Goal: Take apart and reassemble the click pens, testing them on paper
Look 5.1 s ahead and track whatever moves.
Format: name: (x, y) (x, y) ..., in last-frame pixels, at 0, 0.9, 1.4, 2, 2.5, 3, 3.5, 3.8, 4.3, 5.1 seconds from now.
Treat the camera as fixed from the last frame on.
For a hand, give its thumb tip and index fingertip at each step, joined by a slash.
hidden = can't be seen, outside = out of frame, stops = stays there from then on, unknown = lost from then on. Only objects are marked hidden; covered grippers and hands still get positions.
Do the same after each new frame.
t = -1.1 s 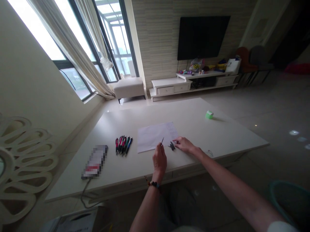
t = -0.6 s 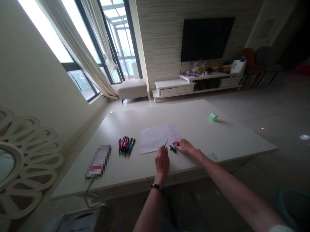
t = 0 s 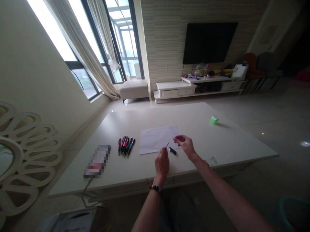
black pen grip section: (172, 151) (172, 151) (172, 151) (172, 151) (171, 150) (175, 134) (169, 140) (169, 144) hidden hidden
right hand: (174, 139)/(175, 139) (170, 139)/(172, 139) (171, 140)/(172, 139) (170, 145)/(171, 143) (172, 152)/(175, 153) (175, 137)/(173, 138) (169, 143)/(167, 143) (166, 148)/(168, 149) (167, 146)/(170, 148) (168, 147)/(168, 146)

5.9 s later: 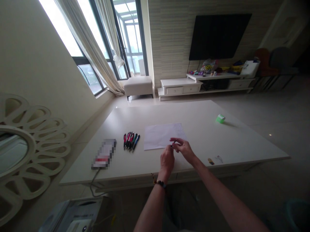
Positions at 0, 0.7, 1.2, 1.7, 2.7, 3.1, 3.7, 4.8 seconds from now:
black and white click pen: (171, 146) (171, 146) (171, 145) (170, 145) (169, 148) (170, 148) (168, 151) (168, 148)
right hand: (173, 144)/(171, 141) (173, 143)/(172, 141) (172, 142)/(170, 141) (170, 141)/(169, 141) (179, 137)/(177, 136) (177, 140)/(176, 139) (170, 148)/(169, 148) (172, 140)/(171, 141)

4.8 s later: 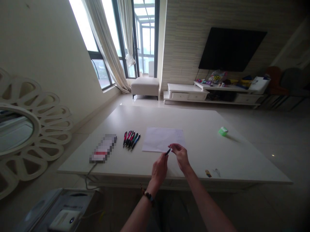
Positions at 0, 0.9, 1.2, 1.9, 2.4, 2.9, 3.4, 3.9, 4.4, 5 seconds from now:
black and white click pen: (167, 153) (168, 153) (167, 153) (168, 153) (169, 153) (158, 149) (195, 159) (203, 151) (191, 134) (180, 126)
left hand: (167, 157)/(169, 154) (167, 158)/(169, 155) (167, 158)/(169, 155) (167, 158)/(169, 156) (168, 158)/(170, 156) (162, 151)/(164, 153) (177, 160)/(182, 165) (161, 162)/(163, 156) (153, 161)/(156, 153) (152, 161)/(156, 151)
right hand: (172, 145)/(171, 146) (171, 148)/(171, 149) (171, 149)/(170, 149) (172, 151)/(171, 148) (172, 151)/(170, 150) (171, 160)/(171, 154) (195, 162)/(194, 158) (211, 143)/(210, 152) (198, 128)/(196, 134) (177, 125)/(176, 127)

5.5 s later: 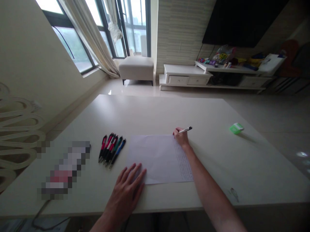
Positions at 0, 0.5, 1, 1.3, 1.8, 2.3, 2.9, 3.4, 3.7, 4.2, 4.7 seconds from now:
black and white click pen: (184, 131) (181, 131) (183, 136) (199, 143) (205, 148) stops
blue click pen: (118, 153) (118, 153) (118, 153) (118, 153) (118, 153) (126, 143) (161, 174) (160, 170) (158, 171) stops
left hand: (141, 186)/(147, 171) (141, 186)/(147, 171) (140, 187)/(146, 172) (140, 186)/(146, 171) (137, 160)/(138, 152) (126, 152)/(126, 155) (158, 185)/(157, 178) (156, 182)/(160, 174) (153, 181)/(157, 175) stops
right hand: (176, 132)/(174, 135) (175, 132)/(173, 135) (179, 136)/(182, 125) (195, 145)/(196, 135) (211, 160)/(214, 153) (217, 173)/(212, 169) (171, 175)/(171, 184) (170, 167)/(167, 179) (166, 166)/(164, 179) (165, 172)/(166, 178) (162, 178)/(161, 173)

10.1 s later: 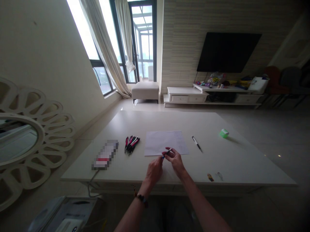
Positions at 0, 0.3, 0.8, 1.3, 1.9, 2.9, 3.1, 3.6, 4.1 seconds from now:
dark pen barrel section with clip: hidden hidden hidden hidden hidden (172, 140) (180, 140) (177, 153) (180, 155)
right hand: (165, 155)/(166, 149) (166, 154)/(167, 148) (164, 155)/(166, 149) (164, 154)/(166, 148) (163, 155)/(165, 150) (170, 141)/(173, 132) (178, 139)/(180, 132) (174, 151)/(174, 152) (176, 144)/(175, 146)

